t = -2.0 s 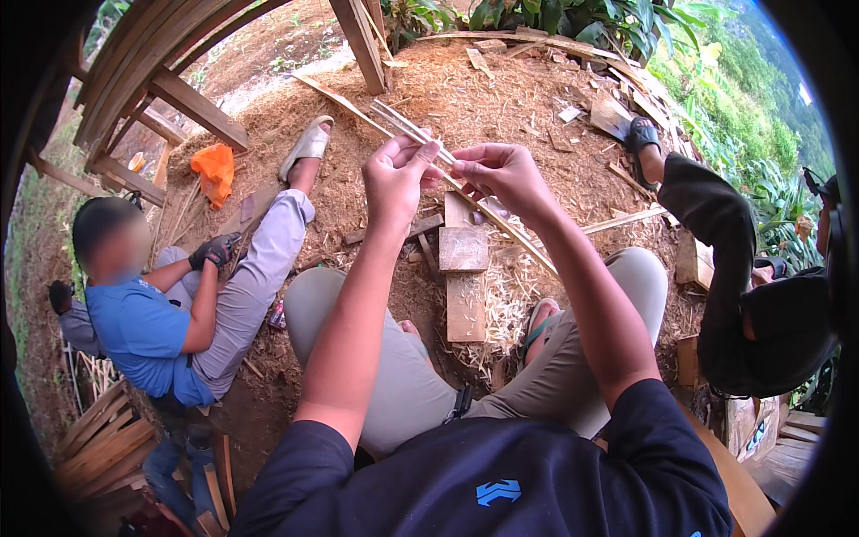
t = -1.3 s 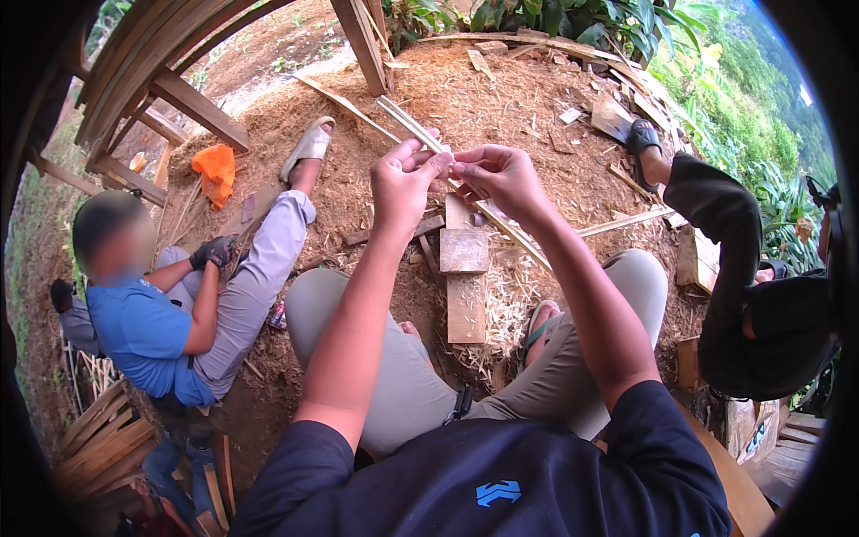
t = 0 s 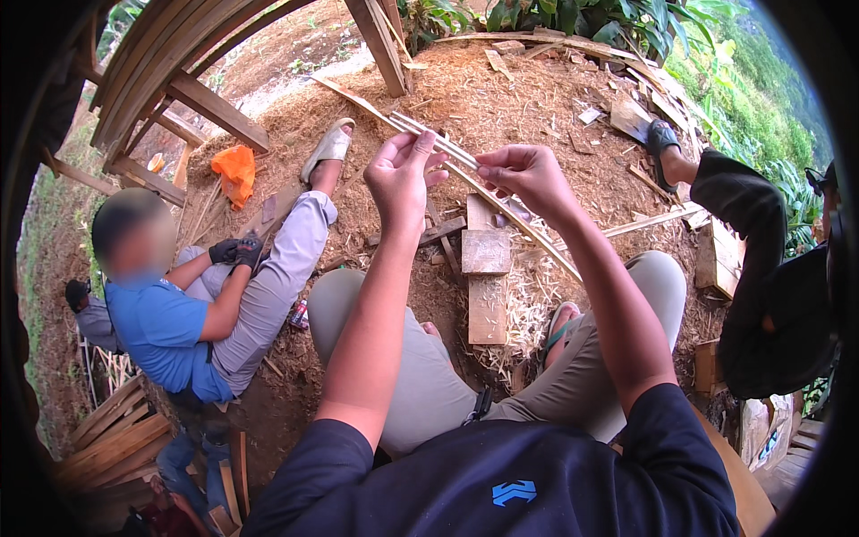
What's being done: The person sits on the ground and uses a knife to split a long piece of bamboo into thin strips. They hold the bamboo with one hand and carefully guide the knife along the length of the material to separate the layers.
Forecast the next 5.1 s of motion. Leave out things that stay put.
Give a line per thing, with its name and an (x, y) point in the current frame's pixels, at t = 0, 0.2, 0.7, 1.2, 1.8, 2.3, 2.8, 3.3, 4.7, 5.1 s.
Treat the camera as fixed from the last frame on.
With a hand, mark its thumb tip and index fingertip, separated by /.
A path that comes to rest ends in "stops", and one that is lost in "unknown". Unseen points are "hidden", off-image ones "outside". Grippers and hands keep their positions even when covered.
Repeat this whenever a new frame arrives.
right hand: (481, 172)/(477, 162) (481, 173)/(477, 164) (485, 176)/(480, 164) (486, 179)/(483, 169) (484, 183)/(469, 174) (480, 188)/(470, 177) (470, 195)/(466, 180) (471, 190)/(468, 174) (477, 165)/(474, 152) (474, 167)/(467, 150)

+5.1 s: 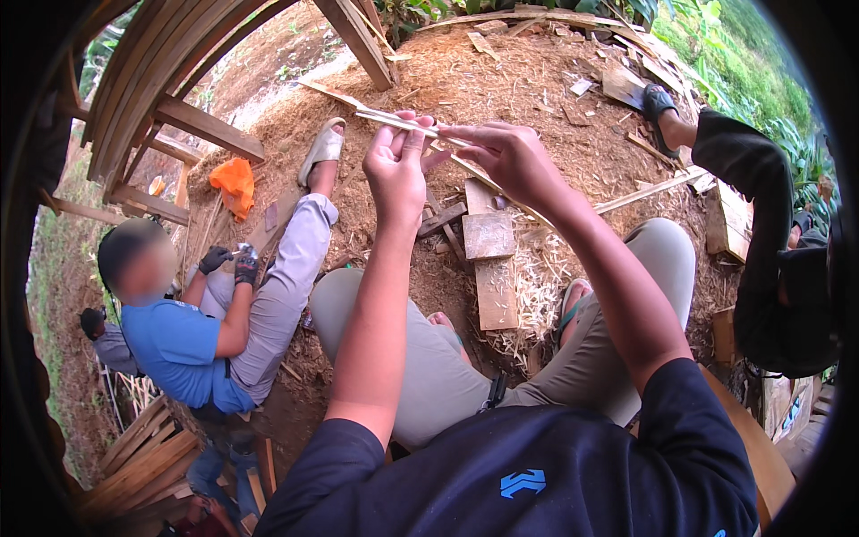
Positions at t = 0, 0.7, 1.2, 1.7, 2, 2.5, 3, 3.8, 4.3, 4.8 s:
pair of thin bamboo sticks: (417, 129) (415, 127) (417, 129) (402, 156) (424, 166) (486, 151) (473, 143) (475, 151) (415, 155) (430, 156)
left hand: (416, 125)/(413, 114) (414, 126)/(409, 113) (417, 126)/(415, 116) (376, 126)/(394, 127) (405, 124)/(419, 135) (444, 125)/(474, 131) (441, 134)/(473, 127) (445, 133)/(471, 114) (368, 138)/(398, 127) (399, 129)/(428, 131)
right hand: (460, 151)/(450, 134) (465, 153)/(472, 147) (459, 154)/(461, 152) (429, 181)/(442, 201) (442, 172)/(437, 195) (477, 125)/(466, 128) (464, 130)/(455, 132) (481, 118)/(454, 124) (421, 176)/(412, 162) (434, 170)/(432, 155)

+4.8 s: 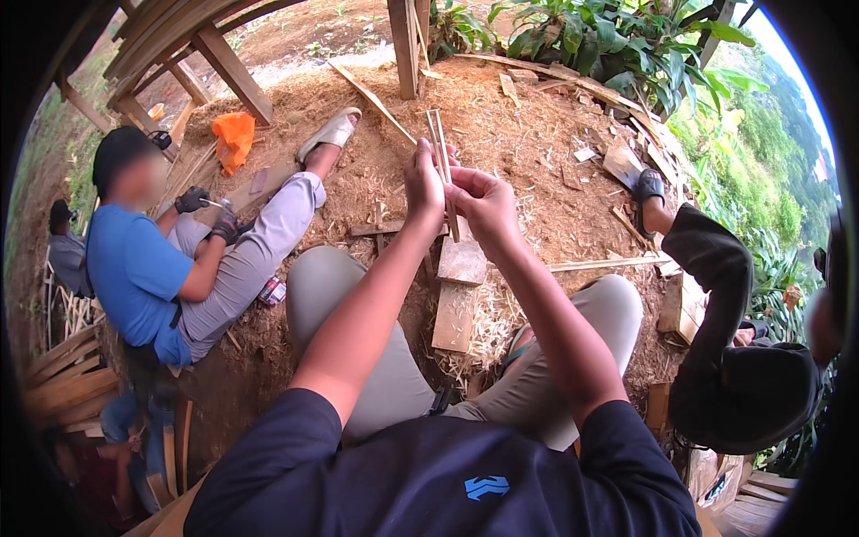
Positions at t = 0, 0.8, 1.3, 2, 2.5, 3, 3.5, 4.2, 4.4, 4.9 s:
pair of thin bamboo sticks: (444, 172) (459, 164) (456, 162) (460, 154) (458, 155) (453, 145) stops
left hand: (426, 139)/(449, 149) (463, 149)/(459, 144) (457, 144)/(451, 143) (467, 156)/(458, 148) (462, 150)/(456, 149) (449, 143)/(452, 132) stops
right hand: (446, 185)/(446, 172) (462, 177)/(462, 168) (461, 183)/(460, 172) (469, 172)/(471, 161) (465, 176)/(467, 162) (469, 174)/(468, 157) stops

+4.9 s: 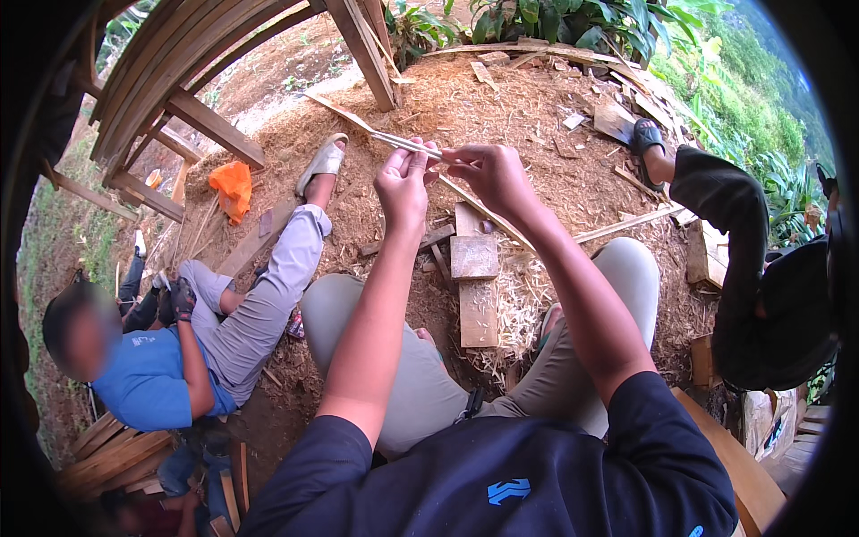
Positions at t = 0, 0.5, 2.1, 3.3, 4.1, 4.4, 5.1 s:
pair of thin bamboo sticks: (427, 150) (426, 151) (390, 142) (404, 145) (434, 152) (434, 151) (434, 144)
left hand: (421, 148)/(420, 140) (421, 149)/(417, 140) (377, 141)/(372, 131) (392, 144)/(384, 132) (435, 155)/(422, 147) (436, 154)/(426, 144) (434, 148)/(437, 144)
right hand: (453, 169)/(447, 155) (454, 167)/(448, 154) (458, 167)/(455, 139) (450, 166)/(446, 148) (445, 173)/(454, 164) (447, 172)/(455, 165) (450, 157)/(451, 149)

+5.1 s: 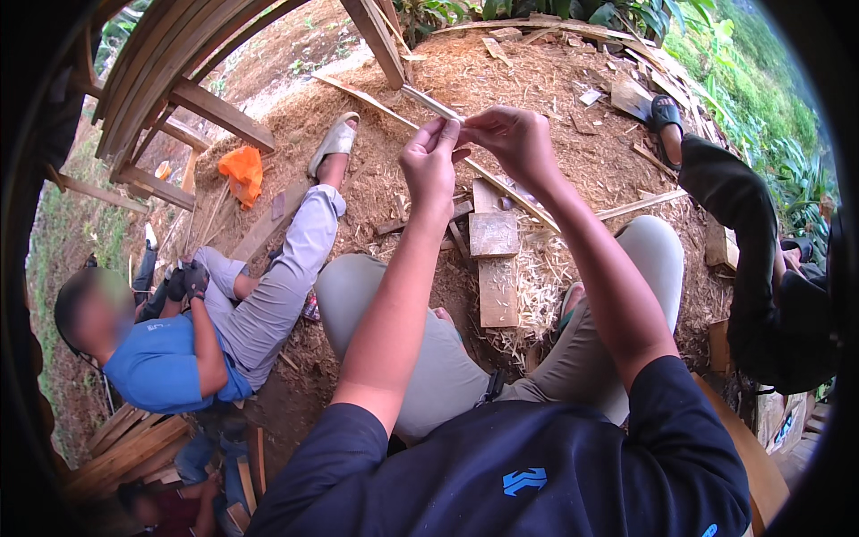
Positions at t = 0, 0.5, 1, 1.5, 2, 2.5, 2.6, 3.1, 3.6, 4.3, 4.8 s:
pair of thin bamboo sticks: (452, 117) (468, 136) stops

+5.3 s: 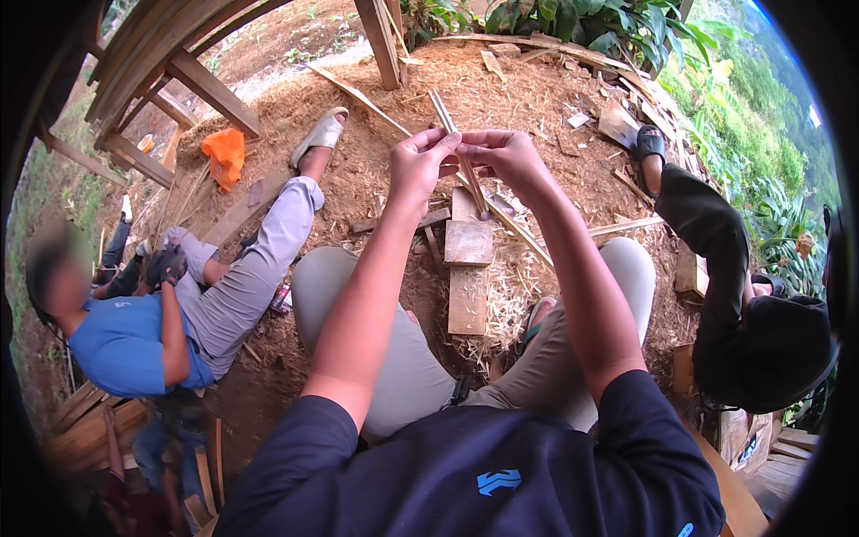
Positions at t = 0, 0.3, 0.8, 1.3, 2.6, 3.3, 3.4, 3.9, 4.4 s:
pair of thin bamboo sticks: (458, 149) (431, 132) (407, 128) (410, 122) (455, 109) (463, 106) (464, 106) (470, 108) (474, 155)
left hand: (456, 135)/(456, 134) (421, 121)/(425, 121) (393, 116)/(398, 114) (397, 116)/(354, 101) (395, 114)/(390, 102) (401, 113)/(403, 112) (404, 114)/(406, 112) (407, 117)/(409, 115) (472, 151)/(475, 153)
right hand: (461, 148)/(457, 142) (463, 137)/(458, 139) (455, 155)/(451, 146) (464, 150)/(460, 143) (518, 112)/(512, 102) (531, 98)/(519, 95) (529, 97)/(516, 95) (521, 97)/(513, 101) (497, 116)/(494, 115)

